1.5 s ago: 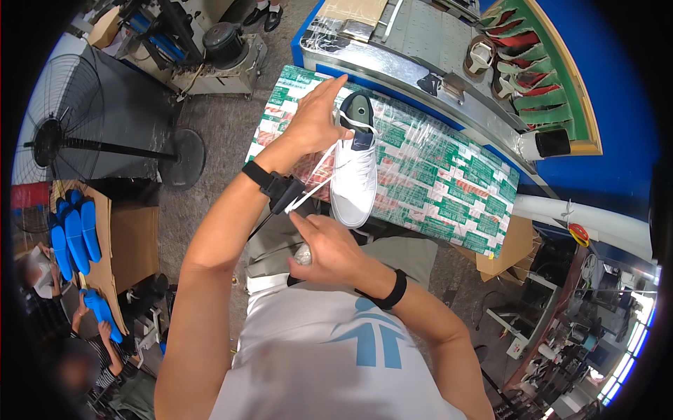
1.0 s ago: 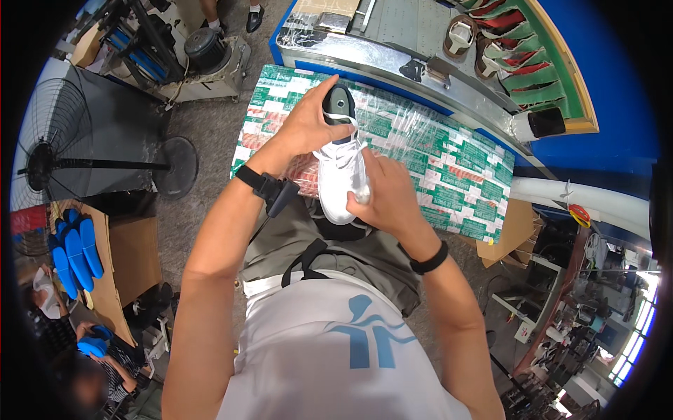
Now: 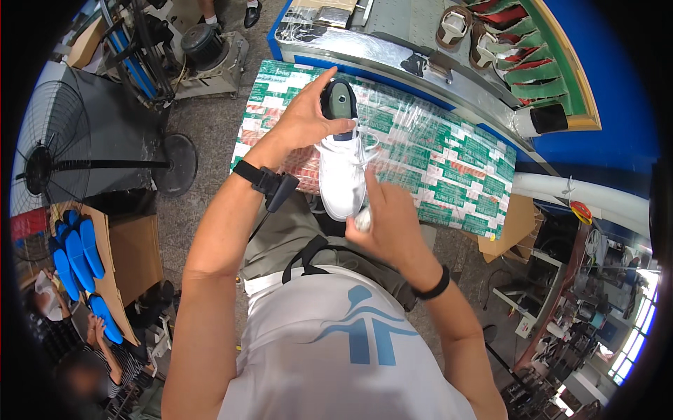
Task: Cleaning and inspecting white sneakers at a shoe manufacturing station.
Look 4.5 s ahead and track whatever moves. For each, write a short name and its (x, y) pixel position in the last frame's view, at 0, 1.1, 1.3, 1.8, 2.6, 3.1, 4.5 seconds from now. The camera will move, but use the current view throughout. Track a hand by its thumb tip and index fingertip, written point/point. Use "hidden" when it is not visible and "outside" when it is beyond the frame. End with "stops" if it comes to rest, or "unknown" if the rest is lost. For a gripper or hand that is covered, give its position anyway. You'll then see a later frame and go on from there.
white sneaker with green last: (341, 152) (362, 140) (375, 145) (359, 135) outside outside hidden
pair of brown shoes: (468, 36) (468, 36) (468, 36) (468, 36) (468, 36) (455, 27) outside
lace hook tool with wrapped handle: (364, 217) (409, 174) (442, 168) (442, 169) (441, 174) (435, 171) (434, 173)
left hand: (352, 126)/(335, 70) (364, 143)/(315, 96) (345, 159)/(314, 107) (324, 153)/(308, 133) (419, 19)/(454, 7) (443, 48)/(448, 39) (489, 82)/(474, 34)
right hand: (351, 220)/(368, 172) (395, 178)/(421, 143) (432, 166)/(456, 144) (435, 166)/(456, 146) (432, 170)/(452, 150) stops

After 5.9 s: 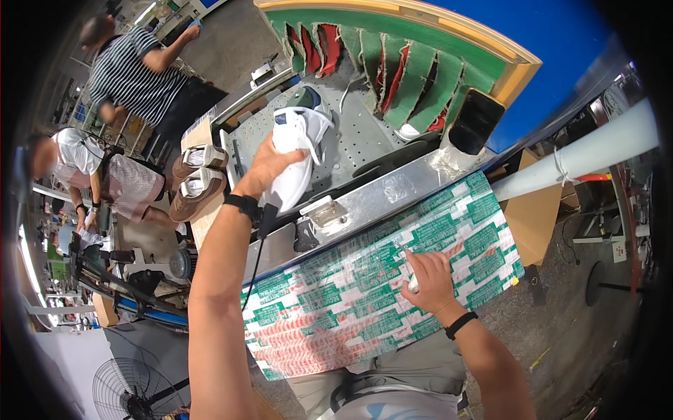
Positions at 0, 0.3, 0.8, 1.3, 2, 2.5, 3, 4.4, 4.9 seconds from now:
white sneaker with green last: (296, 149) (256, 241) (313, 364) (296, 388) (294, 388) (301, 383) (301, 381) (304, 370) (312, 362)
lace hook tool with wrapped handle: (413, 281) (413, 279) (416, 264) (368, 362) (325, 374) (348, 373) (386, 405) (333, 385) (365, 373)
left hand: (305, 153)/(291, 132) (263, 228)/(246, 193) (332, 344)/(293, 329) (272, 321)/(277, 316) (313, 333)/(296, 302) (323, 336)/(302, 297) (318, 335)/(300, 300) (317, 335)/(301, 297) (328, 333)/(283, 311)
right hand: (408, 282)/(410, 253) (407, 280)/(409, 252) (408, 263)/(413, 235) (357, 366)/(354, 338) (314, 383)/(308, 357) (338, 378)/(331, 351) (379, 401)/(360, 378) (329, 390)/(314, 368) (367, 363)/(350, 352)

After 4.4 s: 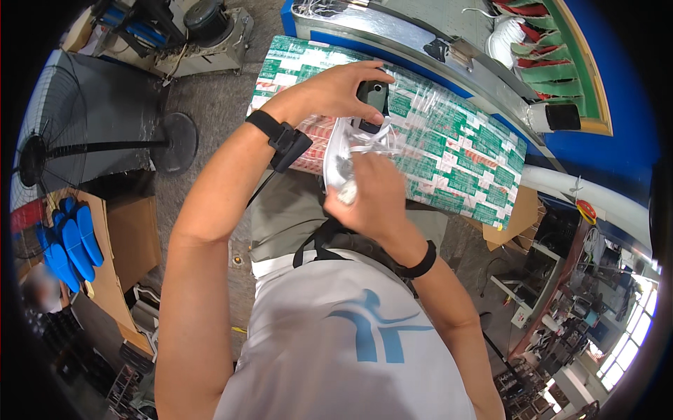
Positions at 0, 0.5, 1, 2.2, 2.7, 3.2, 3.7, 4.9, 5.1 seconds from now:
white sneaker with green last: (354, 142) (359, 142) (351, 141) outside outside stops
white sneaker with green last: (505, 41) (505, 41) (505, 41) (505, 41) (486, 29) (521, 22) (357, 138) (350, 146) (350, 151)
lace hook tool with wrapped handle: (346, 191) (395, 195) (428, 194) (434, 151) (428, 153) (428, 152) (442, 146) (313, 227) (323, 252)
left hand: (374, 123)/(391, 81) (383, 132)/(351, 81) (352, 151)/(330, 115) outside (477, 33)/(456, 15) (479, 1)/outside (353, 161)/(320, 112) (349, 121)/(364, 88) (348, 123)/(365, 88)
right hand: (330, 198)/(347, 155) (413, 182)/(389, 165) (420, 181)/(416, 178) (430, 146)/(441, 146) (424, 148)/(436, 146) (424, 147)/(433, 145) (434, 140)/(456, 124) (298, 237)/(303, 192) (313, 255)/(313, 208)

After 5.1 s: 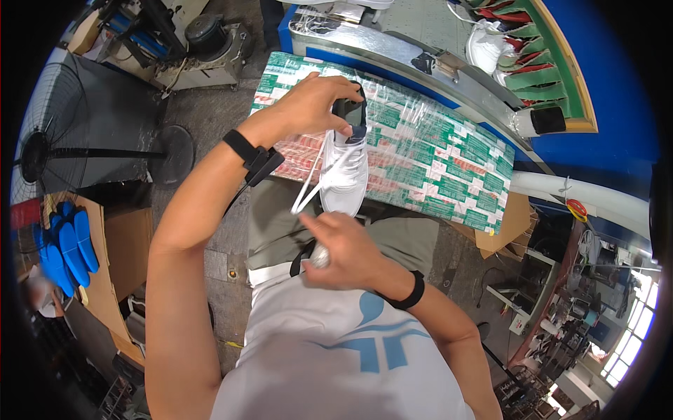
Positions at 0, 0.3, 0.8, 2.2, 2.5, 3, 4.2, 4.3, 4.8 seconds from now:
white sneaker with green last: (345, 157) (345, 160) (349, 155) (343, 159) (347, 149) (345, 153) (334, 5) (315, 4) outside
lace hook tool with wrapped handle: (320, 255) (365, 191) (371, 202) (337, 213) (324, 233) (356, 192) (411, 163) stops
left hand: (343, 133)/(358, 100) (353, 136)/(363, 103) (353, 139)/(363, 106) (354, 148)/(362, 114) (355, 138)/(362, 103) (362, 169)/(321, 120) (316, 19)/outside (301, 20)/outside (310, 15)/outside
right hand: (309, 258)/(309, 212) (350, 189)/(371, 147) (352, 208)/(374, 164) (332, 220)/(341, 173) (314, 235)/(320, 184) (345, 197)/(364, 165) (404, 158)/(429, 138) stops

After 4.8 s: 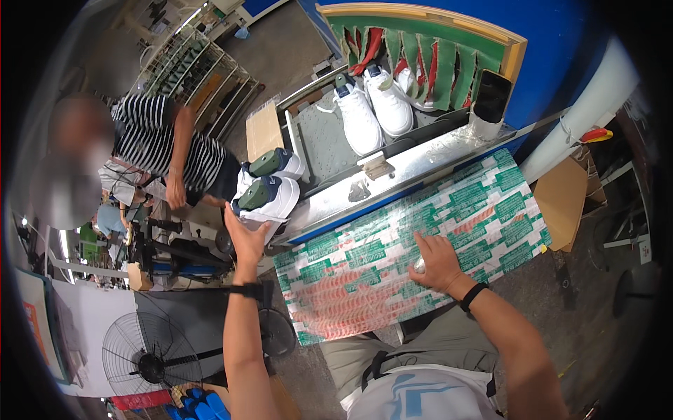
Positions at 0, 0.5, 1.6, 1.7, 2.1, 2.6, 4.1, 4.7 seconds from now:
white sneaker with green last: (357, 118) (356, 118) (357, 300) (358, 300) (350, 309) (345, 316) stops
lace hook tool with wrapped handle: (420, 266) (428, 261) (435, 248) (438, 248) (392, 324) (370, 330) (403, 348) (396, 327)
left hand: (266, 224)/(231, 201) (368, 114)/(351, 112) (372, 306)/(342, 291) (372, 307)/(346, 291) (296, 290)/(283, 286) (344, 283)/(334, 259) (357, 284)/(339, 262) (356, 284)/(339, 262)
right hand: (414, 265)/(418, 231) (420, 262)/(426, 227) (424, 251)/(430, 220) (425, 253)/(432, 222) (384, 333)/(376, 300) (367, 330)/(350, 302) (395, 350)/(381, 315) (390, 331)/(378, 298)

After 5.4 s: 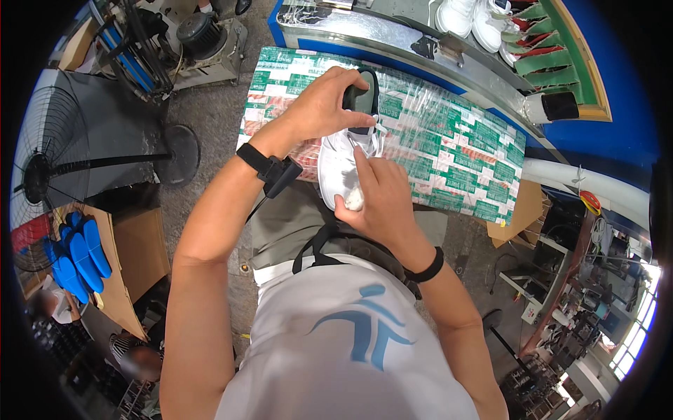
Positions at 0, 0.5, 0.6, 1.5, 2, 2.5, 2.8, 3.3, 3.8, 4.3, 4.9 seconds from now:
white sneaker with green last: (348, 145) (344, 144) (342, 142) (288, 73) outside outside outside outside outside hidden hidden
white sneaker with green last: (455, 17) (455, 17) (455, 17) (455, 17) (455, 17) (456, 4) outside (331, 135) (328, 134) (318, 129) (327, 145)
lace hook tool with wrapped handle: (354, 198) (373, 220) (399, 193) (434, 141) (427, 141) (426, 141) (425, 140) (435, 136) (335, 182) (327, 182) (365, 173)
left hand: (368, 124)/(361, 89) (365, 118)/(358, 85) (364, 117)/(360, 83) (299, 69)/(276, 45) outside (453, 5)/(440, 2) outside (332, 152)/(282, 104) (228, 108)/(235, 110) (325, 111)/(332, 68) (335, 114)/(337, 68)
right hand: (342, 200)/(355, 150) (354, 222)/(371, 173) (371, 197)/(390, 158) (423, 138)/(447, 115) (418, 138)/(442, 115) (416, 136)/(441, 115) (415, 137)/(439, 115) (424, 131)/(447, 114) (326, 184)/(334, 133) (318, 180)/(325, 134) (343, 182)/(357, 138)

